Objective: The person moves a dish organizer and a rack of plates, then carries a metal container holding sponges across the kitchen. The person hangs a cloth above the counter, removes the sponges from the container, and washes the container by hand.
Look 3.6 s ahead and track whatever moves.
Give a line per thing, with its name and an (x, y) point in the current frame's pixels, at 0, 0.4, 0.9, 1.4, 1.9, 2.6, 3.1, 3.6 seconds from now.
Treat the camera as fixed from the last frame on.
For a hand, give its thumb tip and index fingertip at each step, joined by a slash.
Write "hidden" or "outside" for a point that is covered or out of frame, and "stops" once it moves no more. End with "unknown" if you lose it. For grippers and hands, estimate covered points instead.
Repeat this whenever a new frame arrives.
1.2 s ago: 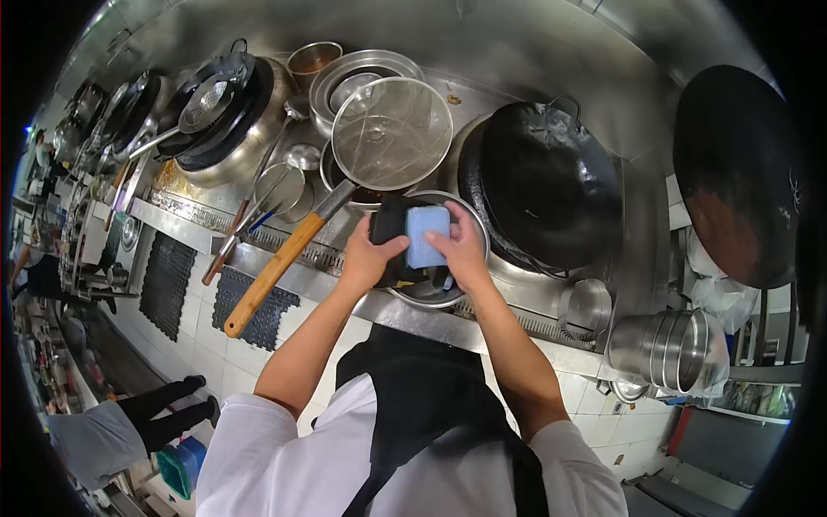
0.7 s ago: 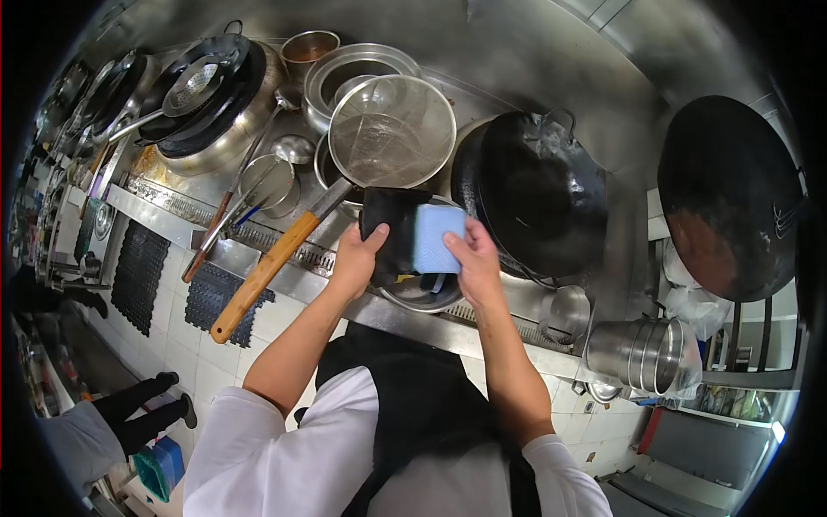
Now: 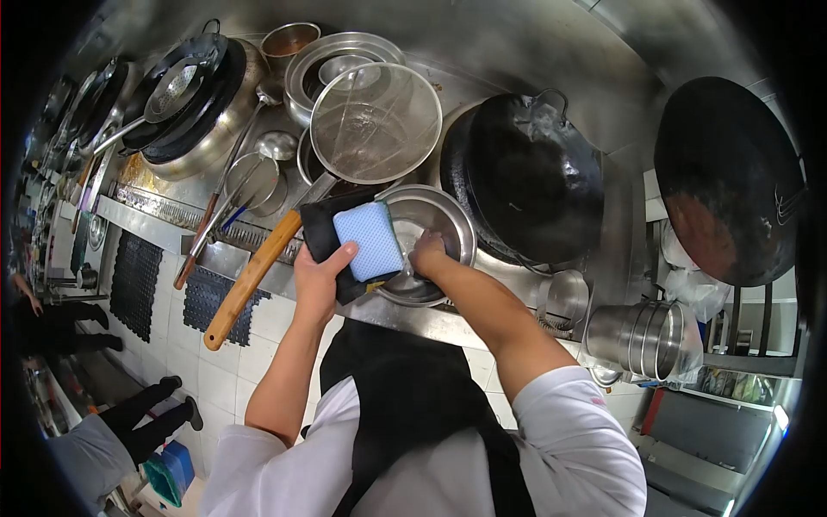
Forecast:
blue sponge with black scouring pads: (357, 244) (361, 255) (545, 317) (562, 314) stops
blue sponge: (410, 259) (397, 247) (571, 323) hidden hidden hidden hidden hidden
round stainless steel container: (417, 244) (417, 244) (417, 244) (417, 244) (417, 244) (414, 259) (385, 297) (376, 321)
left hand: (353, 245)/(342, 228) (364, 267)/(344, 248) (555, 327)/(546, 303) (574, 318)/(564, 301) (554, 328)/(541, 306) (396, 317)/(378, 290) (353, 350)/(324, 326) (385, 417)/(349, 403)
right hand: (421, 261)/(420, 253) (420, 256)/(413, 245) (580, 324)/(578, 322) (573, 319)/(573, 316) (571, 342)/(572, 335) (464, 334)/(457, 316) (420, 371)/(423, 366) (444, 302)/(452, 314)

